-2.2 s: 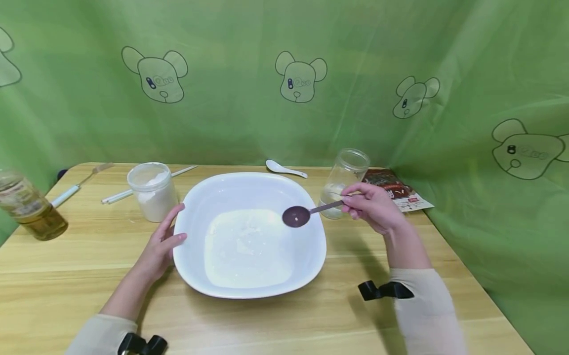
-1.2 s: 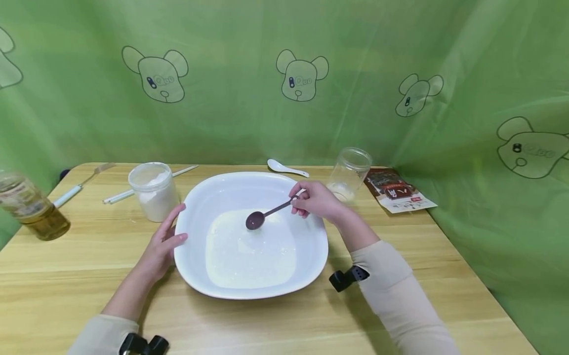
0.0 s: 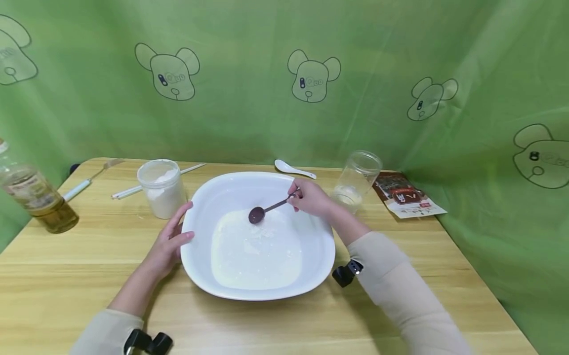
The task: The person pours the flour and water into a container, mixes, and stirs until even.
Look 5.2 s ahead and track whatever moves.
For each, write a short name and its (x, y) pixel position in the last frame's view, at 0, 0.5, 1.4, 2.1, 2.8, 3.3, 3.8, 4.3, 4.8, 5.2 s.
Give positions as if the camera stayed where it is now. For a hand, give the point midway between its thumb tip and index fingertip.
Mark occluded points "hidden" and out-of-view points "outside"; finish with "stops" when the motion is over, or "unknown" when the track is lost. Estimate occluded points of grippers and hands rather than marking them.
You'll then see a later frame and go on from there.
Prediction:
dark brown long-handled spoon: (272, 207) (256, 231) (266, 219) (286, 217) (266, 237) (284, 213) (273, 229) (274, 222) (288, 218) (266, 242)
right hand: (303, 199) (290, 218) (297, 212) (314, 215) (300, 229) (311, 212) (305, 223) (305, 219) (313, 218) (300, 235)

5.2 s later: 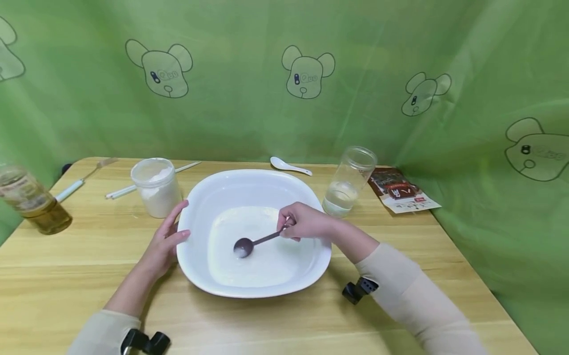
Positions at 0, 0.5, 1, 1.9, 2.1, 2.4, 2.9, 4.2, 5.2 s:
dark brown long-handled spoon: (262, 240) (286, 221) (269, 236) (255, 236) (271, 245) (297, 222) (259, 211) (252, 218) (264, 209)
right hand: (296, 232) (314, 216) (302, 229) (289, 230) (305, 236) (323, 218) (290, 210) (285, 215) (296, 205)

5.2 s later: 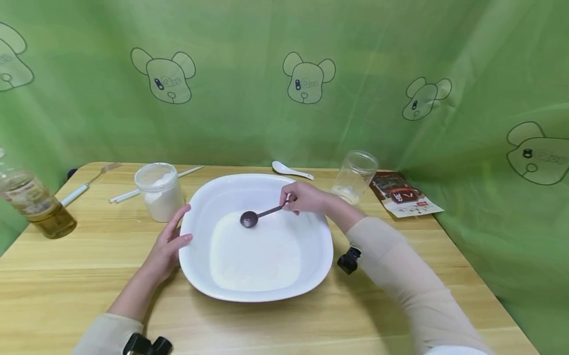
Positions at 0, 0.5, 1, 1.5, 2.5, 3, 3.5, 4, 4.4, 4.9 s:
dark brown long-handled spoon: (266, 213) (251, 245) (282, 222) (251, 223) (288, 213) (251, 218) (280, 253) (302, 216) (269, 207) (245, 244)
right hand: (298, 209) (286, 232) (311, 212) (284, 214) (317, 205) (282, 213) (309, 236) (329, 205) (297, 203) (281, 233)

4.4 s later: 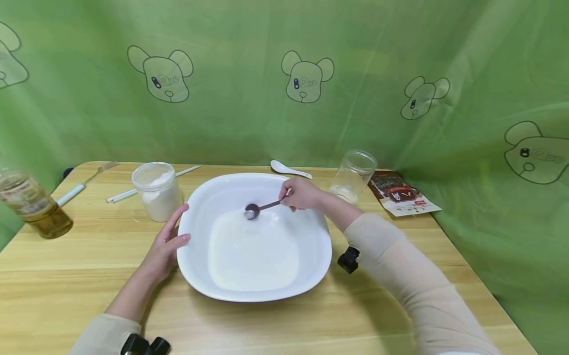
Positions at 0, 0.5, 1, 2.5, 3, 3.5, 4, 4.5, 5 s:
dark brown long-handled spoon: (268, 206) (244, 244) (294, 233) (294, 245) (283, 212) (252, 239) (294, 228) (266, 213) (267, 250)
right hand: (296, 203) (279, 233) (322, 220) (323, 229) (312, 206) (287, 230) (323, 219) (296, 211) (302, 237)

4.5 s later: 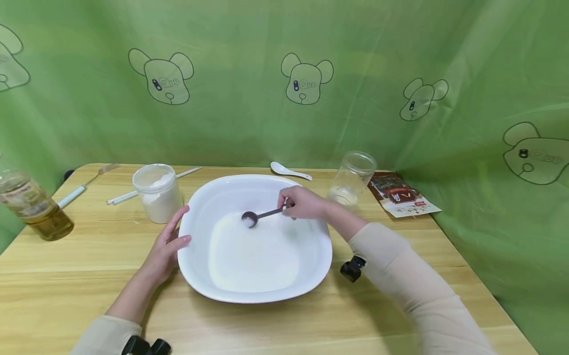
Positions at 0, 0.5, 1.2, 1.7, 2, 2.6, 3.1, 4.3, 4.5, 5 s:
dark brown long-handled spoon: (266, 214) (267, 251) (274, 212) (240, 238) (265, 254) (283, 213) (244, 238) (261, 215) (245, 229) (274, 263)
right hand: (296, 212) (302, 238) (304, 208) (275, 231) (298, 240) (312, 209) (280, 230) (292, 212) (279, 225) (306, 247)

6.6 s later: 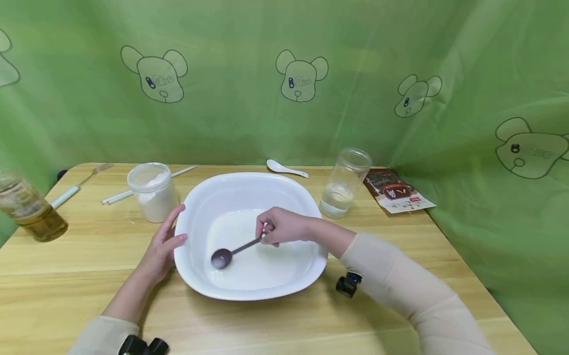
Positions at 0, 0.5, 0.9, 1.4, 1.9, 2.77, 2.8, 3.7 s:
dark brown long-handled spoon: (240, 248) (292, 228) (270, 235) (293, 246) (277, 209) (267, 258) (272, 257) (255, 215)
right hand: (277, 239) (321, 220) (303, 227) (324, 231) (307, 206) (301, 243) (304, 242) (285, 213)

